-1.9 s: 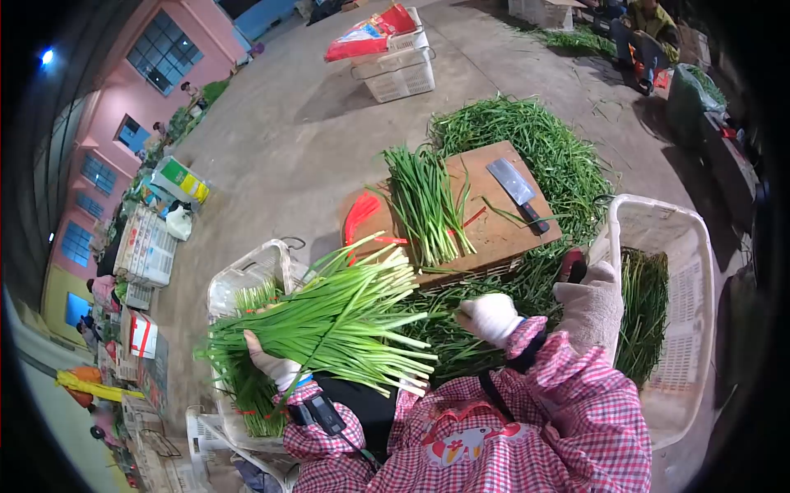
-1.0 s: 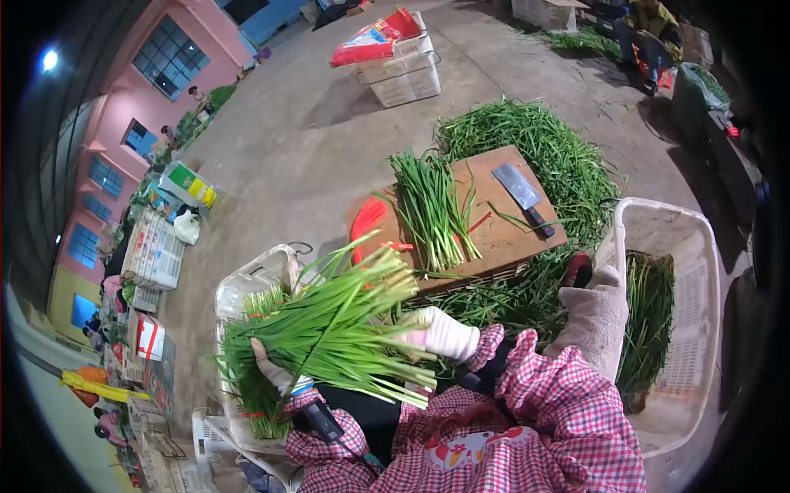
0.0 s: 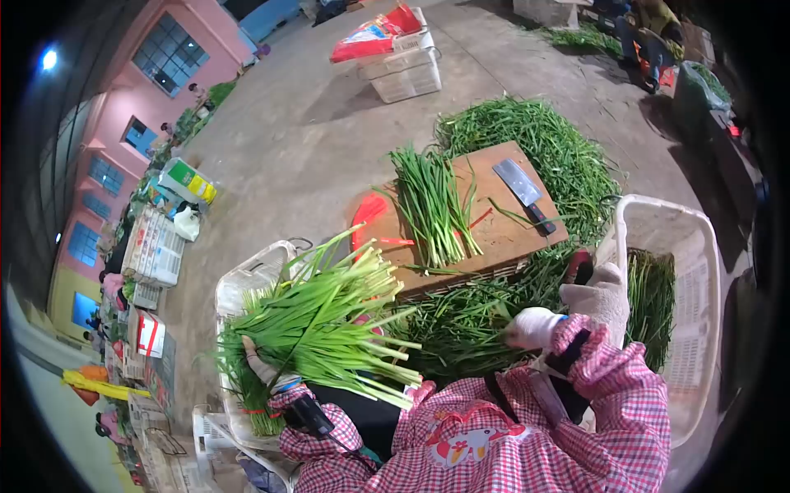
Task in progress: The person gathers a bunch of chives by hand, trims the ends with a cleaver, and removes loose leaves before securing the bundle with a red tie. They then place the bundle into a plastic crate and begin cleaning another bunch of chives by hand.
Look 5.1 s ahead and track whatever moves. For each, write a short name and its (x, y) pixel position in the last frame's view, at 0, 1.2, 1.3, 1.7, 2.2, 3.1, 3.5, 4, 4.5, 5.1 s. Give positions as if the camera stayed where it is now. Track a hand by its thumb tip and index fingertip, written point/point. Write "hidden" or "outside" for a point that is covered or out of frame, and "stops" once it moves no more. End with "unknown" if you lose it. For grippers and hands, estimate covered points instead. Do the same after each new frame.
large bunch of green chives: (315, 330) (307, 317) (305, 319) (306, 327) (314, 330) (297, 326) (285, 325) (283, 328) (286, 332) (295, 333)
left hand: (241, 337)/(260, 318) (239, 327)/(254, 303) (237, 328)/(253, 305) (243, 326)/(258, 307) (249, 310)/(266, 291) (232, 318)/(242, 304) (236, 315)/(246, 314) (250, 322)/(257, 309) (242, 311)/(253, 318) (250, 317)/(262, 318)
right hand: (506, 349)/(510, 336) (506, 370)/(506, 358) (507, 366)/(500, 340) (403, 299)/(397, 293) (427, 342)/(424, 350) (421, 362)/(417, 353) (446, 368)/(444, 351) (385, 364)/(389, 359) (470, 384)/(462, 370) (394, 358)/(397, 352)

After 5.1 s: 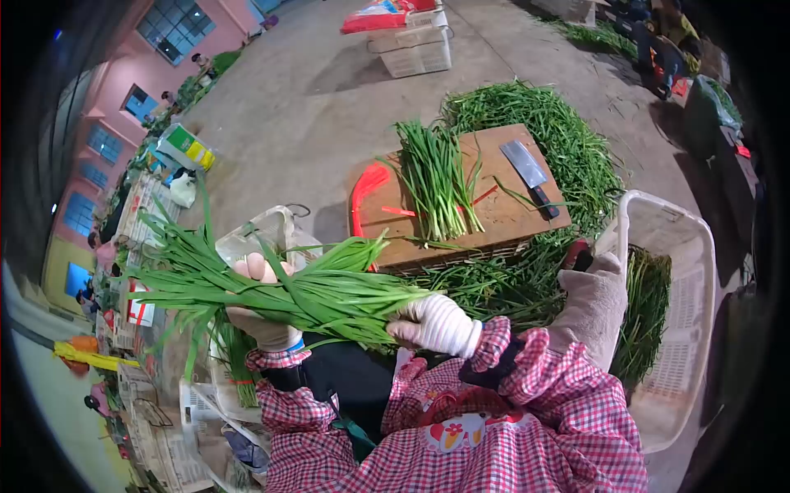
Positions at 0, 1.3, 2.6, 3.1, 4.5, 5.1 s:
large bunch of green chives: (290, 296) (284, 311) (290, 324) (277, 328) (303, 338) (304, 339)
left hand: (244, 277)/(256, 278) (223, 302)/(231, 300) (219, 297)/(230, 313) (205, 304)/(210, 322) (219, 316)/(224, 330) (223, 309)/(227, 325)
right hand: (393, 328)/(395, 322) (394, 336)/(401, 334) (399, 329)/(399, 325) (495, 334)/(494, 329) (403, 294)/(402, 313) (464, 347)/(465, 355)

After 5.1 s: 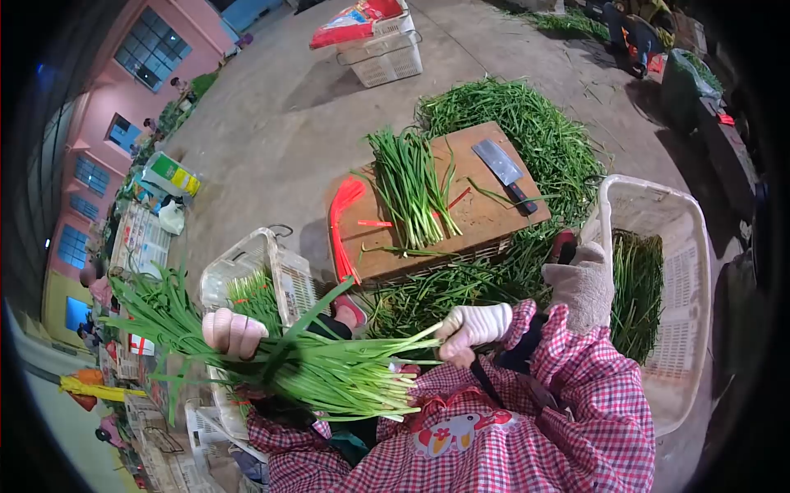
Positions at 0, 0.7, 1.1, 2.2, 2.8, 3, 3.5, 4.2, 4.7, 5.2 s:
large bunch of green chives: (281, 357) (272, 369) (270, 368) (240, 349) (238, 342) (228, 342) (267, 248) (425, 223) (325, 302) (279, 318)
left hand: (205, 335)/(210, 349) (196, 344)/(203, 355) (193, 346)/(203, 356) (181, 327)/(198, 335) (170, 330)/(179, 334) (167, 331)/(177, 333) (306, 278)/(312, 260) (312, 292)/(305, 246) (305, 284)/(340, 276) (201, 292)/(221, 293)
right hand: (441, 354)/(445, 361) (405, 346)/(388, 324) (402, 343)/(392, 333) (375, 316)/(375, 316) (465, 327)/(462, 324) (499, 330)/(487, 297) (344, 359)/(341, 258) (410, 251)/(378, 242) (341, 333)/(325, 325) (453, 303)/(449, 307)

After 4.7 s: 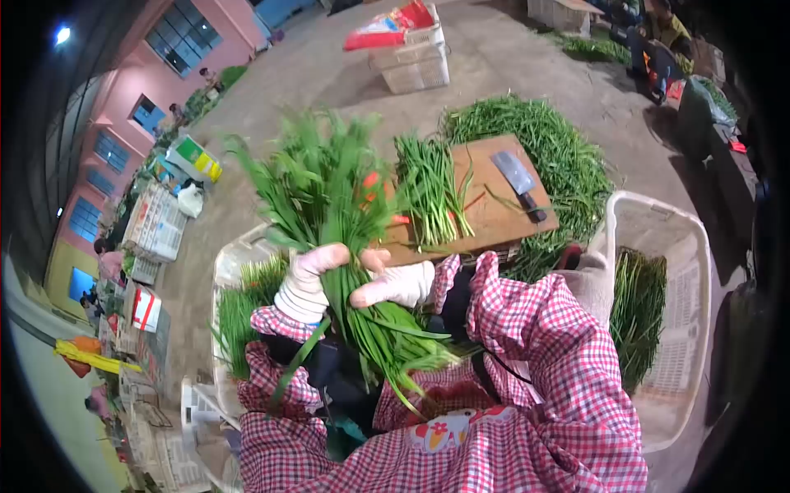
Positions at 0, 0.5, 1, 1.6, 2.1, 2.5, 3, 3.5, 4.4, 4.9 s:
large bunch of green chives: (346, 269) (297, 287) (294, 294) (293, 294) (294, 303) (292, 297) (301, 299) (290, 301) (285, 303) (296, 298)
left hand: (331, 248)/(362, 246) (226, 254)/(245, 256) (225, 261)/(244, 265) (222, 275)/(242, 265) (210, 270)/(228, 247) (218, 275)/(235, 247) (233, 276)/(243, 253) (219, 290)/(228, 258) (217, 292)/(225, 260) (226, 286)/(234, 255)
right hand: (358, 298)/(341, 293) (461, 291)/(457, 296) (408, 290)/(395, 278) (434, 283)/(436, 275) (432, 301)/(420, 262) (400, 269)/(398, 265) (475, 253)/(477, 247) (412, 314)/(407, 302) (491, 334)/(486, 328) (382, 305)/(389, 292)

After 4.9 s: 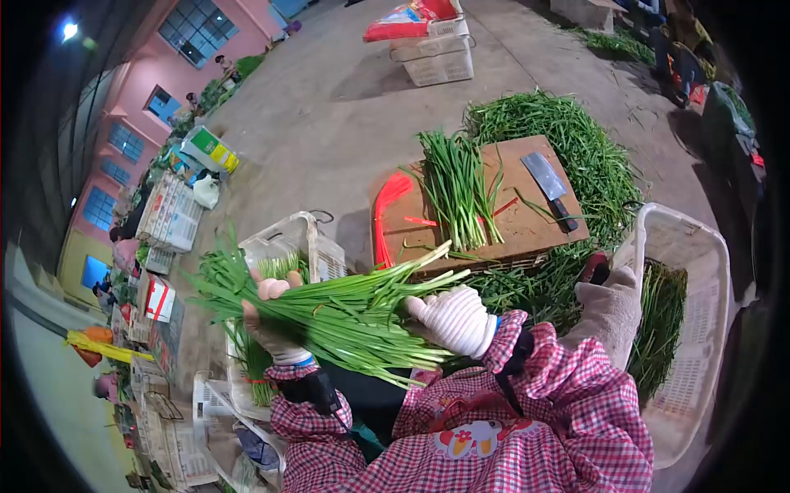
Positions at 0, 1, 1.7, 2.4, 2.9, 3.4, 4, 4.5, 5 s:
large bunch of green chives: (321, 314) (310, 318) (309, 318) (302, 321) (306, 324) (322, 323) (294, 328) (289, 338) (310, 313)
left hand: (245, 302)/(253, 267) (234, 301)/(243, 273) (238, 298)/(244, 270) (225, 309)/(233, 275) (242, 307)/(250, 266) (251, 296)/(260, 268) (216, 299)/(228, 289) (208, 322)/(219, 301) (228, 269)/(241, 245)
right hand: (414, 324)/(422, 311) (497, 352)/(486, 333) (443, 344)/(440, 358) (442, 343)/(427, 331) (418, 349)/(416, 340) (490, 363)/(485, 354) (474, 344)/(454, 340) (410, 315)/(401, 322) (499, 334)/(491, 352)

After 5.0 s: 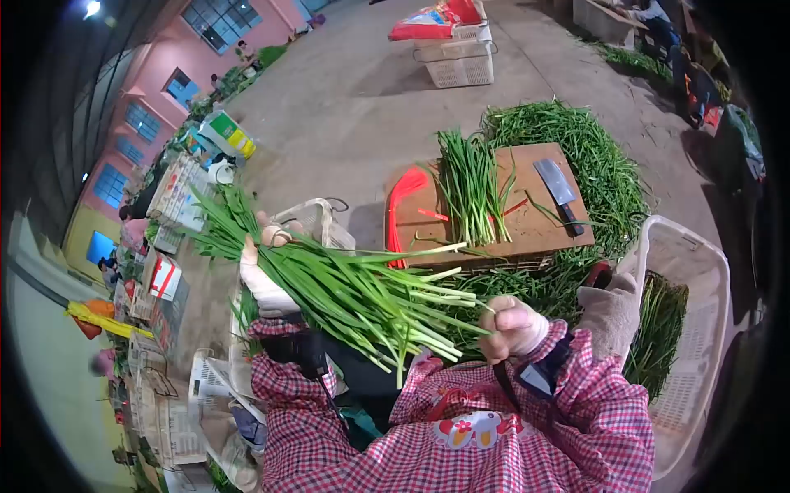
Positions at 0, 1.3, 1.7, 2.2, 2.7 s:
large bunch of green chives: (323, 286) (307, 275) (317, 280) (316, 262) (324, 269)
left hand: (249, 237)/(264, 215) (241, 283)/(260, 268) (253, 262)/(275, 248) (229, 268)/(246, 252) (243, 270)/(266, 253)
right hand: (503, 317)/(494, 334) (406, 271)/(394, 290) (417, 320)/(414, 324) (503, 352)/(500, 332) (418, 288)/(422, 272)

